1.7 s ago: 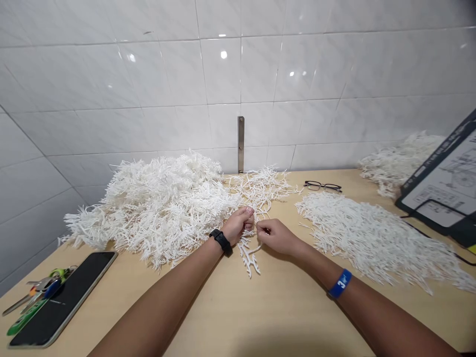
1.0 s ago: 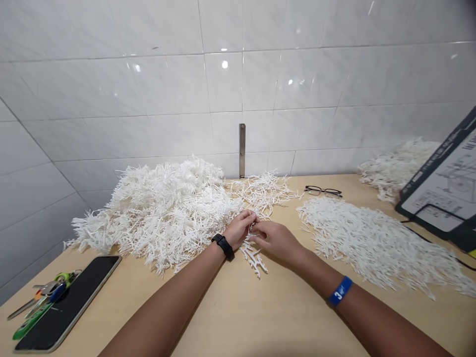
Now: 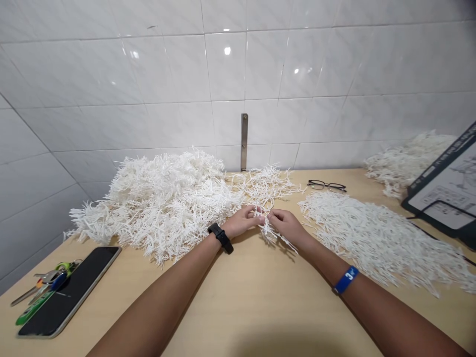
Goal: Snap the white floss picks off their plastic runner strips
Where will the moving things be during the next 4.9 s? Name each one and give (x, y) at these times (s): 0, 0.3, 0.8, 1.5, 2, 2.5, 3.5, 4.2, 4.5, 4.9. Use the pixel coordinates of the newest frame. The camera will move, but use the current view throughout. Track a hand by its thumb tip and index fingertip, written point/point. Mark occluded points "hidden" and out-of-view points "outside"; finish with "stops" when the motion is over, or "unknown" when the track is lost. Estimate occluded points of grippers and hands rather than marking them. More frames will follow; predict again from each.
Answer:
white branched plastic runner strip: (271, 231) (264, 238) (259, 238) (249, 239) (249, 237) (262, 229) (259, 235) (260, 235) (259, 233) (254, 238)
left hand: (268, 221)/(263, 215) (267, 227)/(263, 224) (264, 221)/(261, 222) (258, 221)/(250, 226) (253, 217)/(245, 224) (261, 213)/(259, 217) (261, 210)/(262, 218) stops
right hand: (267, 217)/(275, 225) (266, 215)/(274, 224) (263, 216)/(266, 219) (259, 223)/(269, 238) (266, 217)/(275, 231) (293, 194)/(287, 202) (273, 210)/(271, 218) (283, 213)/(278, 215) (285, 208)/(276, 207) (265, 220)/(261, 225)

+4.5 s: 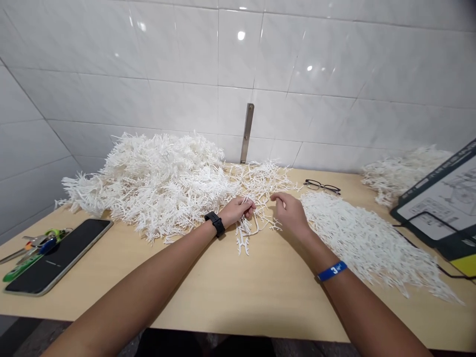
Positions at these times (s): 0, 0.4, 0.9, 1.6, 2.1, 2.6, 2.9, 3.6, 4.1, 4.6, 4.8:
white branched plastic runner strip: (251, 223) (245, 227) (241, 232) (247, 235) (250, 227) (250, 224) (249, 226) (254, 222) (249, 228) (247, 229) (251, 225)
left hand: (256, 201)/(255, 210) (257, 202)/(253, 212) (257, 203)/(258, 214) (257, 204)/(259, 215) (263, 210)/(256, 216) (260, 212)/(257, 219) (259, 214)/(252, 220) (257, 207)/(253, 213) (261, 213)/(254, 217) (260, 216)/(254, 222) (258, 210)/(253, 215)
right hand: (279, 202)/(271, 201) (258, 211)/(254, 215) (248, 224)/(254, 231) (253, 224)/(265, 230) (256, 208)/(263, 220) (256, 212)/(260, 221) (256, 215)/(264, 224) (293, 197)/(296, 205) (254, 214)/(258, 220) (256, 213)/(263, 224) (283, 193)/(284, 205)

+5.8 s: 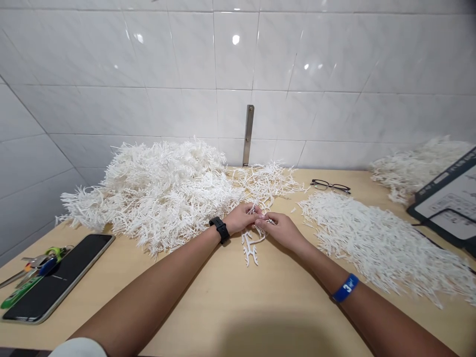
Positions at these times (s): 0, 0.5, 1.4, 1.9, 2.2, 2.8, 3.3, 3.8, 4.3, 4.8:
left hand: (268, 218)/(260, 218) (269, 215)/(263, 219) (268, 213)/(264, 214) (270, 214)/(259, 225) (267, 212)/(259, 226) (263, 210)/(260, 227) (260, 202)/(255, 218) (260, 204)/(256, 218) (266, 209)/(257, 221) (260, 206)/(256, 220)
right hand: (257, 222)/(263, 229) (263, 218)/(269, 229) (259, 220)/(254, 224) (260, 221)/(257, 225) (260, 220)/(262, 229) (263, 220)/(262, 228) (265, 214)/(274, 228) (301, 203)/(294, 199) (259, 219)/(267, 226) (261, 217)/(262, 226)

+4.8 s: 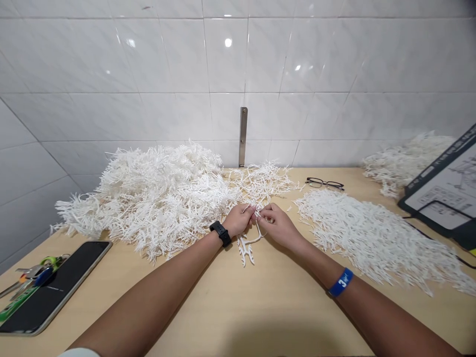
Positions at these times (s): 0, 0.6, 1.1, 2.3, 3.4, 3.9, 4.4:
right hand: (258, 217)/(259, 226) (290, 200)/(288, 205) (256, 217)/(265, 228) (260, 212)/(267, 222) (261, 223)/(270, 231) (292, 194)/(299, 203) (259, 218)/(261, 225)

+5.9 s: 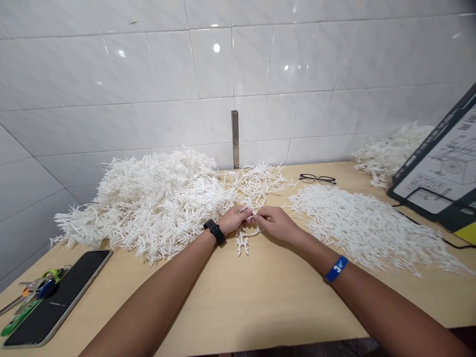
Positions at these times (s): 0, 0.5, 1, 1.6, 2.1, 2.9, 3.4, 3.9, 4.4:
white branched plastic runner strip: (246, 230) (248, 225) (252, 227) (242, 224) (279, 198) (333, 27) outside outside hidden
tangle of stripped white plastic runners: (257, 180) (257, 180) (257, 180) (257, 180) (252, 190) (265, 168) (274, 129) (255, 85) (241, 167)
left hand: (256, 209)/(251, 222) (252, 205)/(250, 220) (257, 208)/(259, 217) (232, 193)/(246, 194) (220, 192)/(224, 185) (226, 201)/(224, 183) (233, 200)/(234, 185) (237, 203)/(231, 183) (235, 206)/(242, 196)
right hand: (255, 216)/(258, 227) (274, 206)/(286, 214) (259, 211)/(259, 209) (252, 231)/(257, 237) (279, 189)/(285, 205) outside/(320, 58) outside outside (234, 107)/(238, 113)

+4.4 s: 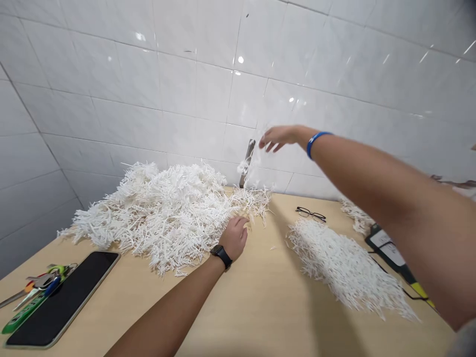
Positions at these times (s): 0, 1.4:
left hand: (244, 229)/(251, 221) (236, 228)/(243, 227)
right hand: (260, 144)/(262, 149) (294, 244)/(290, 234)

